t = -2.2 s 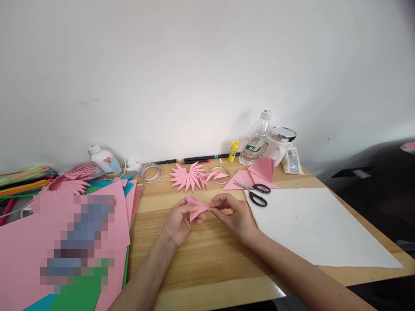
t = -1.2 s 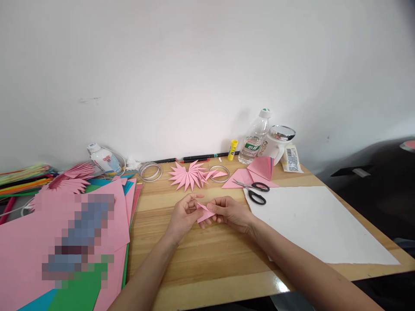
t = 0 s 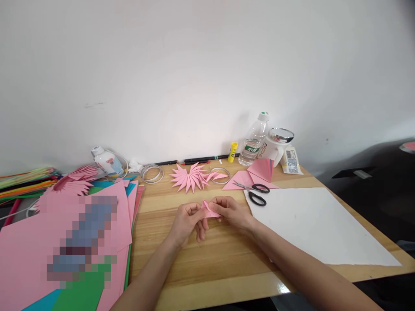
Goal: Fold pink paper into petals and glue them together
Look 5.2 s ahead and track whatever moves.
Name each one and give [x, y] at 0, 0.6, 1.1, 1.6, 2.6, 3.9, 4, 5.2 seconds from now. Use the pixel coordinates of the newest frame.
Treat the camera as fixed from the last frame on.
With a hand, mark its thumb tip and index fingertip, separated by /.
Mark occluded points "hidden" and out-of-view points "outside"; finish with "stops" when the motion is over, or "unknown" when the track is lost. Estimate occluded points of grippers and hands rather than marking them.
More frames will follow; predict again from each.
folded pink paper petal: [209, 211] [203, 203] [202, 203] [205, 201] [207, 204] [206, 206] [207, 206] [209, 204]
left hand: [211, 210]/[207, 219] [205, 204]/[202, 215] [205, 204]/[202, 214] [209, 206]/[205, 216] [207, 207]/[208, 209] [206, 206]/[213, 209] [208, 207]/[213, 211] [210, 208]/[211, 216]
right hand: [210, 207]/[213, 214] [209, 202]/[217, 212] [210, 201]/[209, 203] [209, 206]/[208, 206] [209, 207]/[206, 202] [210, 206]/[208, 204] [209, 207]/[210, 205] [210, 202]/[210, 201]

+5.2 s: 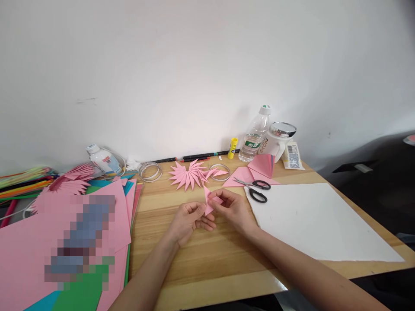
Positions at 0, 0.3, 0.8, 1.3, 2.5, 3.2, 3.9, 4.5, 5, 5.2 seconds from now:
left hand: [210, 207]/[210, 215] [212, 209]/[210, 217] [210, 207]/[210, 214] [209, 206]/[211, 211] [208, 202]/[210, 211] [205, 202]/[204, 208] [205, 200]/[204, 200] [206, 200]/[201, 195] [199, 201]/[198, 196] [201, 202]/[200, 199]

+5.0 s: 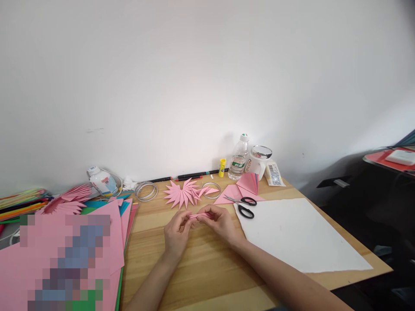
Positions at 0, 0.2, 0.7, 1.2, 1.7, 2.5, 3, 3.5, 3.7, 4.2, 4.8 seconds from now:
folded pink paper petal: [196, 216] [198, 216] [199, 218] [204, 222] [203, 218] [200, 217] [203, 218] [197, 217] stops
left hand: [193, 218]/[192, 213] [195, 219]/[194, 216] [198, 220]/[197, 215] [199, 225]/[201, 222] [198, 220]/[200, 221] [200, 220]/[202, 224] [202, 222]/[203, 227] [199, 219]/[197, 224] stops
right hand: [198, 216]/[198, 217] [198, 218]/[199, 218] [200, 218]/[201, 220] [199, 223]/[200, 225] [200, 220]/[201, 217] [201, 218]/[202, 214] [200, 221]/[202, 212] [201, 217]/[203, 211] [204, 214]/[205, 210] [201, 218]/[200, 215] [201, 215]/[201, 212]

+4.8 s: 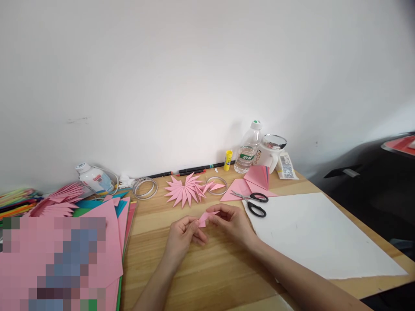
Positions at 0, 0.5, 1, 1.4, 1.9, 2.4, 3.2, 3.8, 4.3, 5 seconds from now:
folded pink paper petal: [204, 219] [206, 219] [205, 218] [197, 213] [181, 210] [179, 210] [177, 211] [178, 210] [177, 216] [183, 214]
small cluster of pink paper petals: [211, 187] [211, 187] [211, 187] [211, 187] [208, 188] [209, 191] [205, 213] stops
left hand: [203, 220]/[203, 226] [197, 215]/[204, 224] [206, 221]/[209, 226] [205, 221]/[203, 218] [188, 213]/[187, 209] [186, 212]/[187, 209] [183, 212]/[182, 209] [186, 212]/[184, 209] [182, 211]/[181, 212] [189, 214]/[182, 201]
right hand: [208, 217]/[207, 213] [209, 212]/[212, 219] [209, 213]/[209, 215] [211, 211]/[208, 212] [213, 189]/[207, 183] [217, 192]/[207, 183] [214, 200]/[210, 201] unknown

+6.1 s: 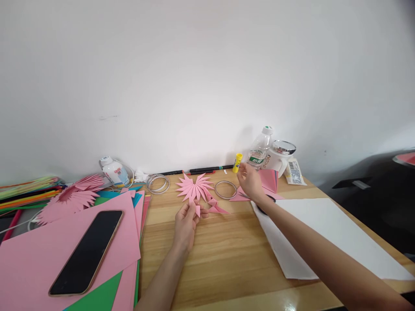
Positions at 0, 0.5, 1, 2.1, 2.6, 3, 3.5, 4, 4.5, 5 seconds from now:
folded pink paper petal: [196, 207] [193, 206] [194, 211] [196, 209] [193, 210] [172, 199] [207, 216] [202, 233] stops
yellow glue stick: [237, 164] [233, 177] [218, 220] [216, 244] [220, 249] [226, 250] [226, 220] [223, 231] [221, 233] [221, 227]
yellow glue stick cap: [239, 156] [233, 164] [203, 232] [207, 236] [204, 233] [184, 221] [202, 237] [195, 251] [194, 248] [192, 249]
left hand: [197, 202]/[199, 203] [192, 200]/[196, 204] [192, 205]/[196, 215] [194, 207]/[199, 217] [193, 207]/[197, 216] [175, 196]/[181, 207] [210, 210]/[209, 220] [208, 227]/[206, 244] [208, 230]/[203, 242] [208, 227]/[203, 240]
right hand: [238, 174]/[237, 165] [232, 164]/[228, 162] [223, 212]/[219, 209] [212, 247]/[208, 235] [209, 229]/[211, 249] [216, 249]/[214, 242] [222, 227]/[215, 220] [222, 235]/[222, 227] [218, 236]/[218, 230] [228, 223]/[218, 224]

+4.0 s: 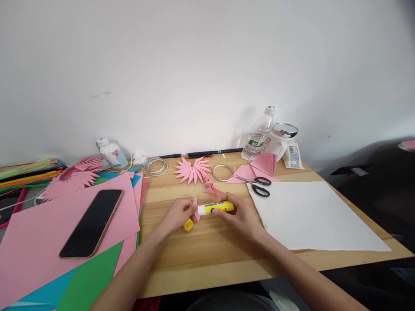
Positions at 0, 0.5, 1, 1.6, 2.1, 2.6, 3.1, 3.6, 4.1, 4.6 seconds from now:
yellow glue stick: [216, 208] [214, 210] [214, 205] [194, 198] [192, 204] [195, 199] [195, 203] [194, 201] [193, 202] [191, 204]
yellow glue stick cap: [189, 225] [188, 223] [187, 223] [182, 218] [177, 220] [181, 216] stops
left hand: [202, 205]/[200, 219] [202, 207]/[197, 218] [202, 205]/[197, 216] [195, 201]/[196, 195] [191, 200]/[196, 199] [193, 195]/[196, 204] [192, 199]/[197, 202] [191, 196]/[197, 200] [187, 203]/[198, 200] [191, 201]/[198, 201]
right hand: [214, 211]/[215, 205] [211, 212]/[211, 208] [221, 201]/[211, 202] [203, 206]/[204, 201] [206, 205]/[203, 221] [203, 212]/[201, 199] [205, 198]/[211, 224] [202, 213]/[201, 220] [209, 197]/[202, 216] [205, 206]/[199, 218]

